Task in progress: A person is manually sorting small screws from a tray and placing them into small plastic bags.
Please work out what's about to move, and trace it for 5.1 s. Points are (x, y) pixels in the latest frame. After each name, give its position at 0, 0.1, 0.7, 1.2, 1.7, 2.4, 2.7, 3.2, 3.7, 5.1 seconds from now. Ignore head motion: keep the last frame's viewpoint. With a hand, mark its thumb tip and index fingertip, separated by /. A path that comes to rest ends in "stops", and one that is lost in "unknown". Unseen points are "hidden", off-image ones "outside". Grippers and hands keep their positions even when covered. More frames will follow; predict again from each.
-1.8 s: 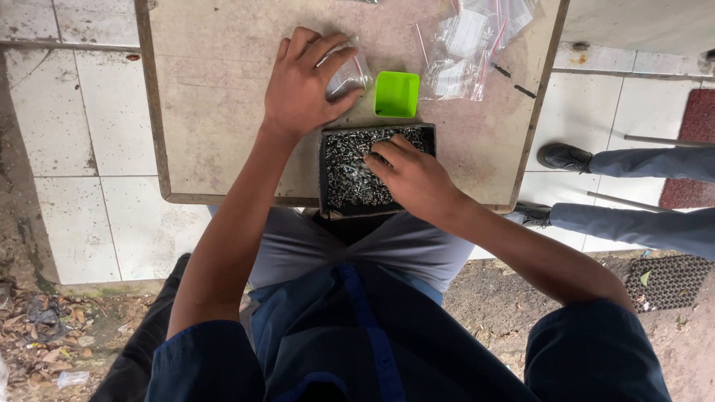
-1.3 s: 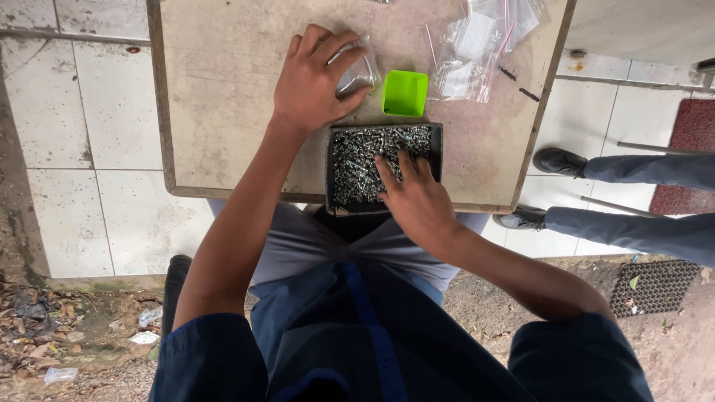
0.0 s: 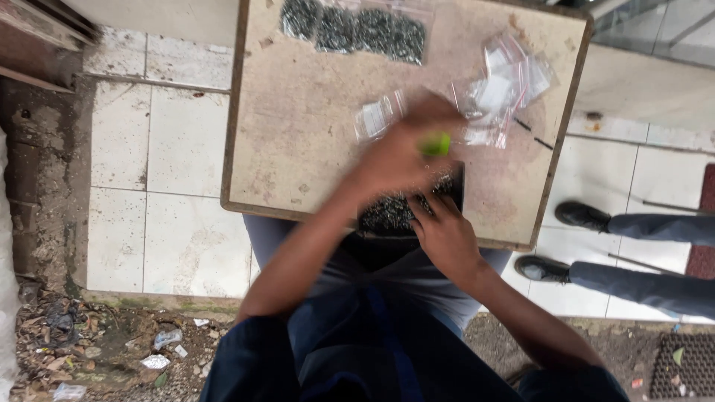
handful of small screws: hidden hidden hidden hidden hidden (425, 194) (434, 193) (408, 205) hidden hidden
left hand: (457, 166)/(478, 138) (403, 132)/(405, 86) (381, 134)/(389, 114) (383, 130)/(389, 105) (380, 128)/(384, 104) (378, 124)/(384, 105) (377, 124)/(381, 107) (378, 121)/(384, 105) (374, 120)/(381, 106) (373, 117)/(382, 107)
right hand: (411, 220)/(414, 210) (411, 214)/(404, 196) (411, 213)/(403, 189) (424, 215)/(395, 197) (404, 211)/(403, 198) (414, 161)/(419, 185) (427, 158)/(432, 182) (397, 175)/(405, 198) (431, 122)/(427, 135) (434, 123)/(439, 126)

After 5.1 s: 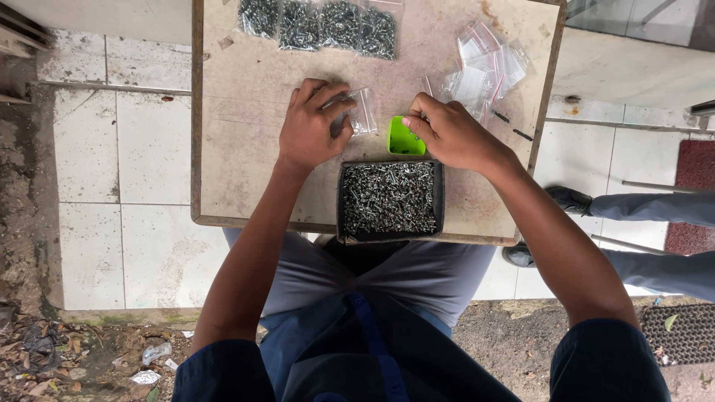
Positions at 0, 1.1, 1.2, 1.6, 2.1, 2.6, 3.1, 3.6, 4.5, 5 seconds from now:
left hand: (346, 118)/(354, 106) (347, 119)/(353, 103) (347, 119)/(354, 105) (347, 118)/(353, 108) (347, 118)/(354, 107) (345, 118)/(353, 107) (344, 118)/(353, 108) (344, 117)/(353, 108) (389, 132)/(385, 132) (381, 130)/(385, 135)
right hand: (409, 122)/(415, 124) (409, 111)/(418, 118) (412, 110)/(419, 116) (416, 105)/(417, 112) (406, 111)/(416, 128) (415, 122)/(414, 135) (416, 131)/(401, 143) (416, 123)/(397, 132) (437, 124)/(430, 133) (432, 132)/(420, 141)

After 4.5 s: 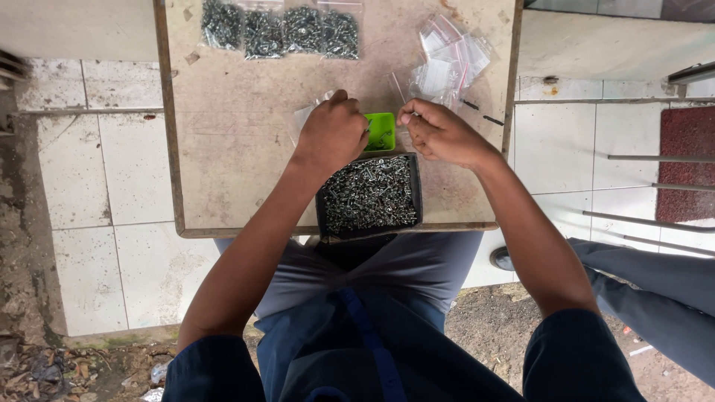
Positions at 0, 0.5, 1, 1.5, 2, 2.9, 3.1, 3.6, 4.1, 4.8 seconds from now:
left hand: (363, 130)/(359, 130) (356, 129)/(360, 133) (361, 126)/(365, 129) (373, 205)/(364, 206) (363, 143)/(367, 103) (369, 149)/(368, 109) (369, 149)/(368, 108) (357, 137)/(355, 99) outside/(74, 137) (162, 91)/(186, 106)
right hand: (405, 118)/(400, 127) (402, 126)/(392, 136) (401, 126)/(393, 138) (403, 124)/(393, 131) (386, 120)/(382, 117) (382, 113)/(380, 108) (383, 110)/(381, 106) (377, 119)/(376, 114) (378, 122)/(384, 120) (376, 124)/(380, 123)

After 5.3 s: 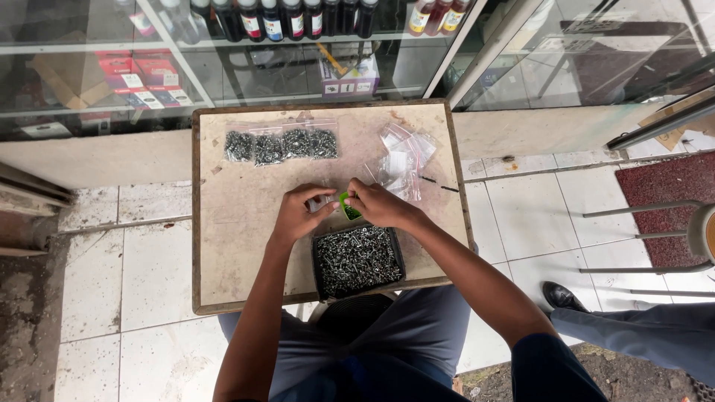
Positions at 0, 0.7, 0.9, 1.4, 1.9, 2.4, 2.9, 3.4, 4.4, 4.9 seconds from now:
left hand: (338, 204)/(335, 192) (352, 222)/(345, 193) stops
right hand: (348, 203)/(351, 202) (351, 200)/(349, 205) (354, 205)/(351, 206) (345, 191)/(346, 190) (342, 187)/(349, 185) (355, 197)/(351, 195) (359, 191)/(352, 186) (352, 193)/(353, 190) (355, 192)/(353, 191) (349, 186)/(352, 186)

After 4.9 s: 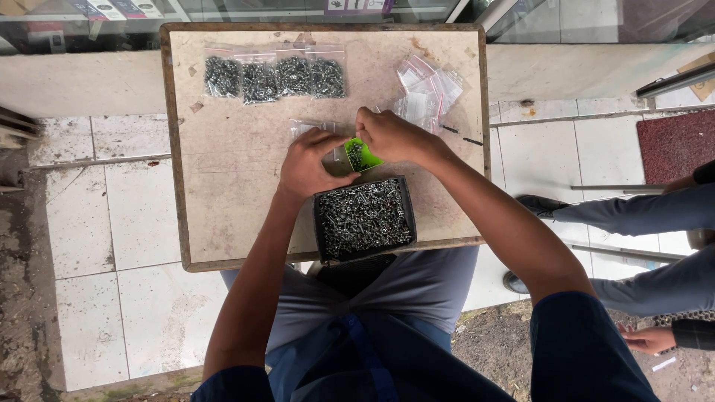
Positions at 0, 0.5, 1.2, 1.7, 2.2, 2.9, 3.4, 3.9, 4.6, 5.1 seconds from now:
right hand: (360, 132)/(363, 133) (362, 132)/(356, 132) (365, 132)/(362, 135) (369, 142)/(360, 139) (359, 138)/(359, 139) (354, 141)/(365, 149) (362, 145)/(359, 150) (362, 150)/(359, 147) (364, 155)/(359, 146) (359, 157)/(358, 146)

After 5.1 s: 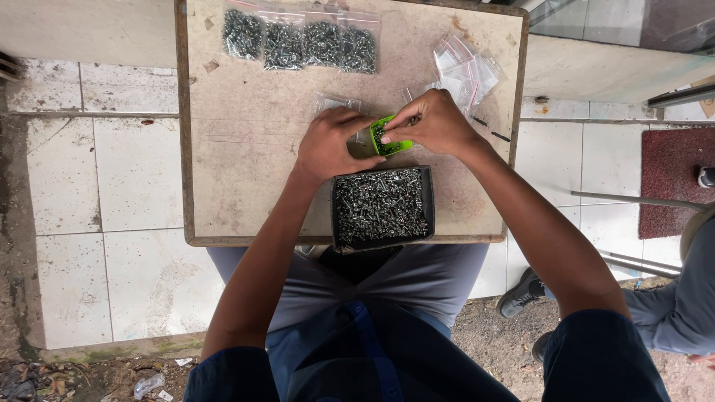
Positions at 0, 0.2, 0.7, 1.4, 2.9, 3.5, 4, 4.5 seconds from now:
small green plastic cup: (390, 136) (390, 136) (389, 136) (391, 139) (391, 139) (385, 147) (393, 151) (386, 140)
handful of small screws: (411, 119) (412, 120) (417, 118) hidden (453, 142) hidden hidden hidden
left hand: (382, 158)/(377, 121) (382, 158)/(377, 121) (382, 158)/(377, 121) (380, 137)/(382, 129) (391, 157)/(388, 154) (390, 159)/(392, 127) (392, 169)/(395, 131) (384, 162)/(386, 139)
right hand: (387, 142)/(386, 130) (388, 143)/(388, 128) (390, 144)/(397, 129) (412, 91)/(418, 115) (453, 116)/(444, 129) (402, 92)/(404, 119) (423, 84)/(427, 113) (431, 76)/(429, 106)

